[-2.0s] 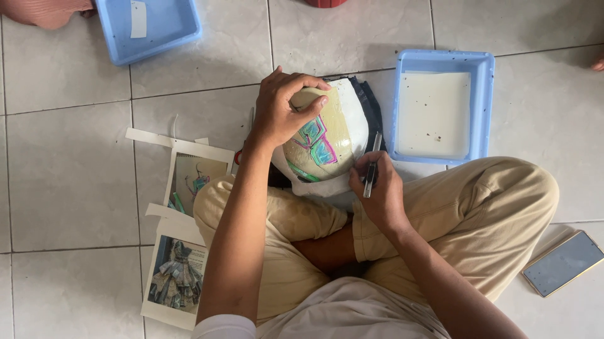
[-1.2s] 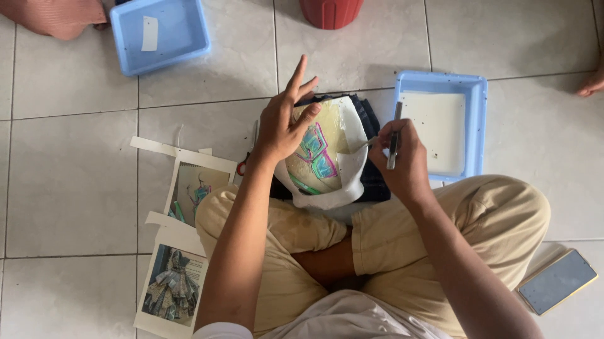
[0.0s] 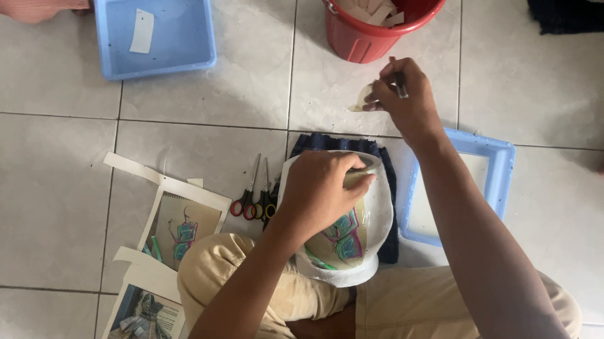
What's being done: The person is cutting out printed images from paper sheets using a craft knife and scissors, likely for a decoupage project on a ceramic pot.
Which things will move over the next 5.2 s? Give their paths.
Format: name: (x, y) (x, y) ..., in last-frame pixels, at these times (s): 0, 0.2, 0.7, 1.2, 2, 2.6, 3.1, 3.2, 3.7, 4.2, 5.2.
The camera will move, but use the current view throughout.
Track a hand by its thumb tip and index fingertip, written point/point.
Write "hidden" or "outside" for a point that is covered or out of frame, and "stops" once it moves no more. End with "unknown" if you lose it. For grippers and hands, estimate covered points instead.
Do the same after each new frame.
white ceramic pot with sunglasses picture: (340, 218) (344, 219) (335, 218) (336, 213) (336, 213) (336, 213) (336, 213) (336, 213) (336, 213) (340, 216) (343, 204)
metal craft knife: (398, 78) (435, 89) (487, 140) (500, 282) outside outside (425, 265) (418, 267) outside (453, 42) (400, 210)
thin translucent picture trimming: (362, 100) (394, 112) (440, 160) (446, 274) outside outside (386, 270) (379, 274) outside hidden hidden
left hand: (373, 176)/(357, 173) (371, 164)/(353, 175) (371, 173)/(374, 166) (444, 299)/(446, 263) outside outside (388, 288)/(382, 279) (379, 272)/(377, 272) (268, 232)/(274, 205) (290, 162)/(316, 169) (319, 235)/(324, 247)
right hand: (376, 84)/(384, 78) (412, 99)/(420, 91) (454, 151)/(462, 134) (465, 272)/(477, 280) outside outside (394, 270)/(393, 262) (392, 279)/(379, 259) outside (443, 29)/(429, 37) (388, 214)/(376, 214)

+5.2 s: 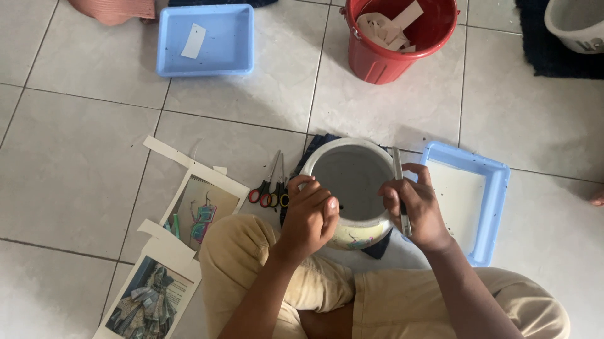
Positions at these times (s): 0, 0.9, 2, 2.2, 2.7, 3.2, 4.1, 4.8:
white ceramic pot with sunglasses picture: (351, 193) (359, 198) (359, 235) (361, 224) (354, 190) (351, 189) (358, 196) (364, 190)
metal craft knife: (401, 191) (408, 134) (424, 199) (431, 178) (405, 136) (445, 230) (404, 130) (414, 119)
left hand: (332, 200)/(333, 217) (343, 127)/(340, 147) (325, 196)/(321, 196) (310, 179)/(319, 187) (306, 155)/(308, 166) (314, 160)/(315, 157) (351, 213)/(322, 163) (379, 215)/(355, 170)
right hand: (390, 192)/(381, 195) (391, 126)/(376, 138) (418, 188)/(402, 177) (425, 167)/(405, 157) (398, 128)/(381, 117) (435, 223)/(440, 200) (356, 158)/(383, 116) (381, 161)/(394, 114)

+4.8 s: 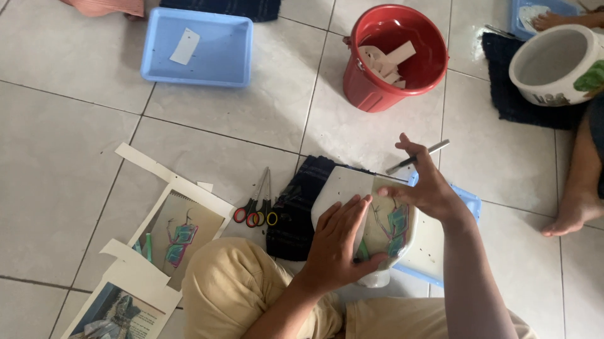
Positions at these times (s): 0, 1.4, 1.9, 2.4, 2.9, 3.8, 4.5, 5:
white ceramic pot with sunglasses picture: (366, 222) (378, 237) (373, 241) (385, 251) (383, 253) (381, 252) (375, 242) (367, 228)
metal craft knife: (417, 156) (419, 297) (411, 303) (467, 255) (473, 276) (461, 288) (447, 275) (452, 289)
left hand: (387, 252)/(366, 205) (370, 280)/(317, 218) (347, 279)/(306, 220) (364, 319)/(377, 308) (330, 290)/(335, 301) (352, 271)/(348, 215) (352, 255)/(356, 219) (312, 222)/(307, 217)
right hand: (384, 194)/(397, 149) (392, 278)/(400, 280) (380, 290)/(395, 287) (442, 263)/(422, 234) (469, 268)/(439, 257) (449, 277)/(430, 257) (443, 263)/(421, 265) (434, 281)/(425, 268)

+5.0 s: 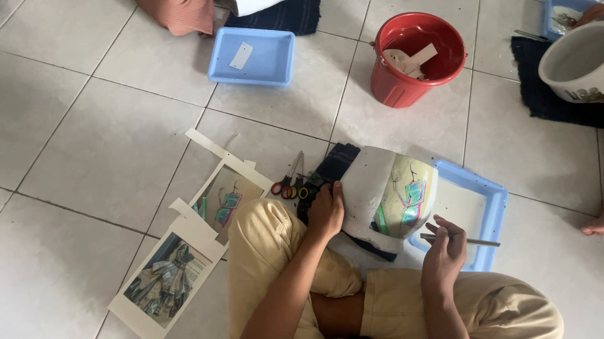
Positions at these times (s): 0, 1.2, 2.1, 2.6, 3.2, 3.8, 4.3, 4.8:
white ceramic pot with sunglasses picture: (387, 198) (399, 192) (396, 192) (376, 199) (376, 199) (376, 199) (379, 193) (390, 195)
metal craft knife: (461, 240) (474, 220) (456, 217) (463, 224) (458, 235) (461, 227) (452, 212) (459, 215)
left hand: (337, 183)/(334, 186) (410, 55)/(397, 50) (416, 52)/(422, 32) (343, 167)/(336, 159) (320, 185)/(318, 180) (370, 118)/(367, 111) (424, 58)/(440, 32) (400, 145)/(396, 121)
right hand: (444, 233)/(436, 224) (459, 208)/(448, 196) (454, 205)/(440, 195) (456, 219)/(446, 204) (457, 225)/(441, 216) (463, 218)/(440, 209) (457, 201)/(436, 196) (448, 210)/(437, 198)

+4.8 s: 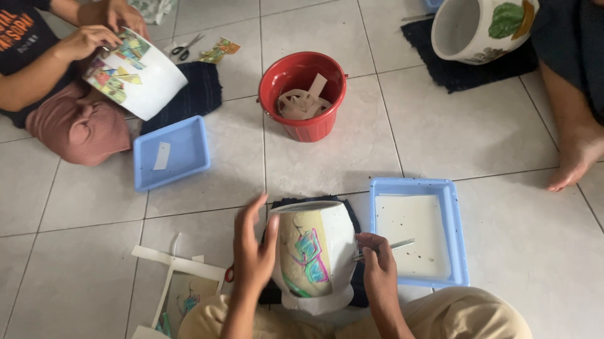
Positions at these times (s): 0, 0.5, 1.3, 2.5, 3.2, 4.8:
white ceramic pot with sunglasses picture: (311, 254) (292, 245) (294, 241) (292, 249) (287, 264) (302, 259)
metal craft knife: (387, 249) (363, 262) (361, 249) hidden (347, 291) (347, 291)
printed sheet with sunglasses and dress pictures: (184, 306) (184, 306) (184, 306) (184, 306) (184, 306) outside
left hand: (274, 220)/(263, 196) (236, 254)/(250, 247) (233, 253)/(249, 255) (227, 266)/(234, 253) (234, 260)/(242, 250) outside
right hand: (369, 251)/(359, 238) (351, 265)/(343, 247) (341, 259)/(342, 250) (345, 271)/(345, 242) (316, 263)/(317, 250) (329, 269)/(341, 250)

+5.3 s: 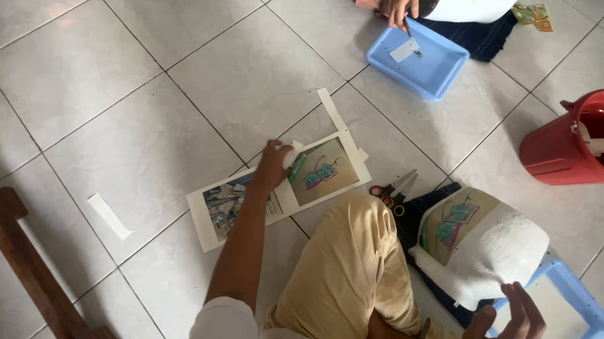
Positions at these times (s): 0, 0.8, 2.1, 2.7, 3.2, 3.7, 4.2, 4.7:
printed sheet with sunglasses and dress pictures: (281, 188) (282, 191) (328, 76) (581, 244) (546, 248) (491, 235) (475, 232) (453, 225)
red-handled scissors: (389, 187) (388, 185) (449, 194) outside outside outside stops
short white paper strip: (293, 153) (261, 144) stops
left hand: (291, 170)/(292, 147) (303, 170)/(292, 146) (346, 139)/(331, 112) (562, 283)/(538, 267) (551, 312)/(532, 310) (527, 288)/(522, 282) (513, 285)/(508, 262) (465, 283)/(481, 269)
right hand: (494, 301)/(509, 287) (376, 190)/(395, 187) (428, 192)/(440, 186) outside/(521, 332) outside/(500, 331) outside/(484, 317) outside/(480, 317) outside/(481, 319)

